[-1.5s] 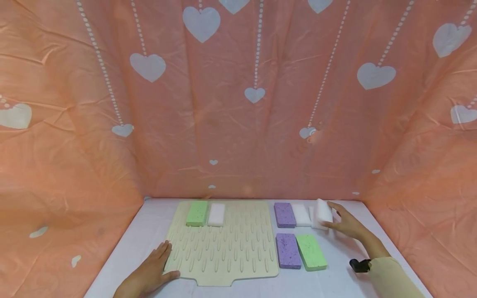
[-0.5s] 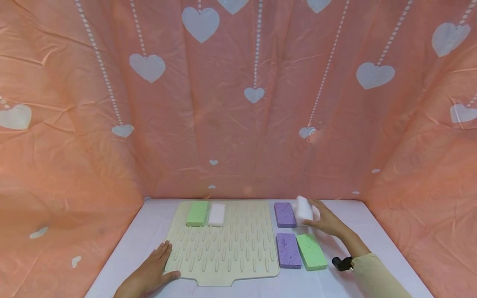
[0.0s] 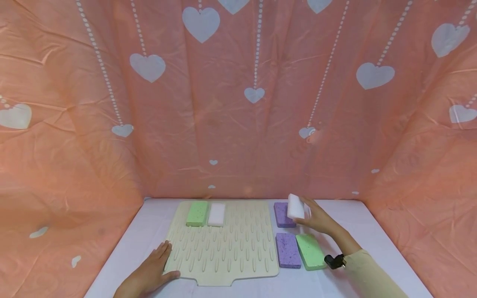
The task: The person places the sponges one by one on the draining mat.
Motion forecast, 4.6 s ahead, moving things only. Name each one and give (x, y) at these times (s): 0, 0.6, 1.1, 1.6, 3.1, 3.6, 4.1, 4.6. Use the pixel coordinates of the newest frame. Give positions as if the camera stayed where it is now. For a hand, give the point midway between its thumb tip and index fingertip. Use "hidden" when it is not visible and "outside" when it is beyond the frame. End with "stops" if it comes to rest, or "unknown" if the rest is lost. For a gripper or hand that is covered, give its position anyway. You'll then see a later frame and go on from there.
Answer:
white sponge: (296, 207) (284, 207) (275, 208) (265, 209) (246, 212) (241, 214) stops
right hand: (294, 209) (283, 209) (274, 209) (264, 210) (244, 212) (238, 215) (235, 215) (234, 216)

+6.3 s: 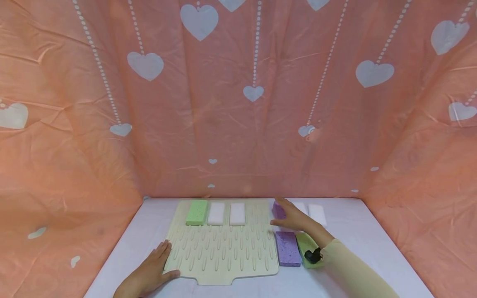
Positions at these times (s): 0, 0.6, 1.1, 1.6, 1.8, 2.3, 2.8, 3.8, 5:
white sponge: (317, 214) (317, 214) (317, 214) (317, 214) (317, 214) (317, 214) (317, 214) (318, 212) (296, 210)
right hand: (271, 210) (291, 211) (302, 213) (313, 213) (314, 215) (315, 216) (314, 216) (315, 213) (291, 209)

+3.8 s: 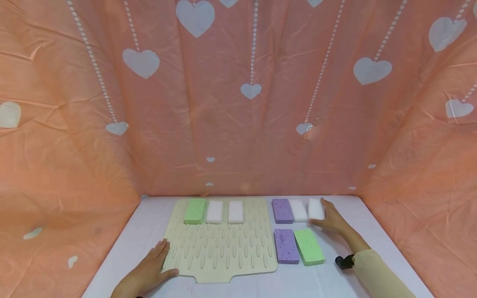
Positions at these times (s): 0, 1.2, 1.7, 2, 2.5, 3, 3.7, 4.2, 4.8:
white sponge: (316, 209) (294, 207) (283, 207) (278, 208) (268, 209) (261, 209) (255, 211) stops
right hand: (313, 211) (290, 207) (279, 206) (275, 208) (266, 209) (258, 209) (252, 209) stops

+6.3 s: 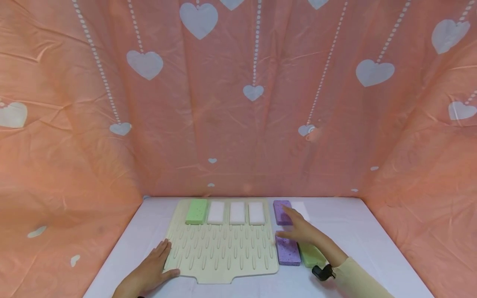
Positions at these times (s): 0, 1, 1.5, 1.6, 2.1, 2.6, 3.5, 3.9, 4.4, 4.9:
green sponge: (312, 254) (312, 254) (312, 254) (312, 254) (312, 249) (312, 249) (310, 244) (298, 241) (284, 239) (270, 237)
right hand: (277, 221) (297, 235) (302, 244) (302, 245) (306, 249) (308, 249) (306, 242) (295, 238) (282, 236) (270, 234)

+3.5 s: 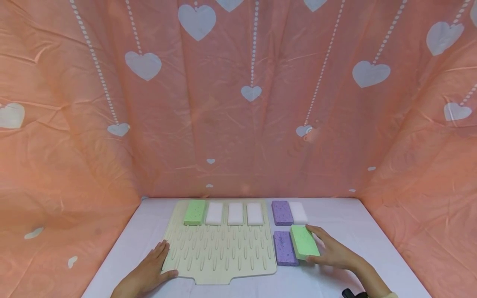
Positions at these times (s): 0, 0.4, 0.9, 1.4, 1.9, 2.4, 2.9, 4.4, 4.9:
green sponge: (305, 242) (295, 238) (282, 236) (270, 234) (259, 231) (248, 230) (237, 230) (202, 240) (194, 242)
right hand: (304, 242) (293, 238) (281, 236) (269, 234) (259, 232) (247, 231) (237, 231) (202, 240) (194, 241)

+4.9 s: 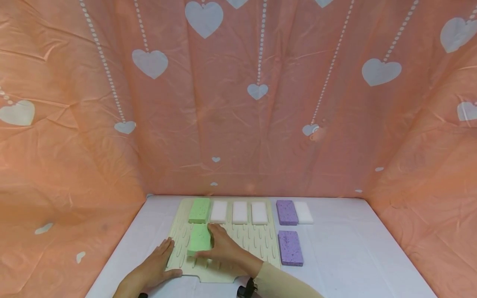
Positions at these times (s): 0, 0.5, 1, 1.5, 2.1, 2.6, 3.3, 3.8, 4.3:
right hand: (199, 239) (193, 240) (192, 243) (200, 240) (224, 234) (238, 228) (258, 228) (272, 230) (284, 239)

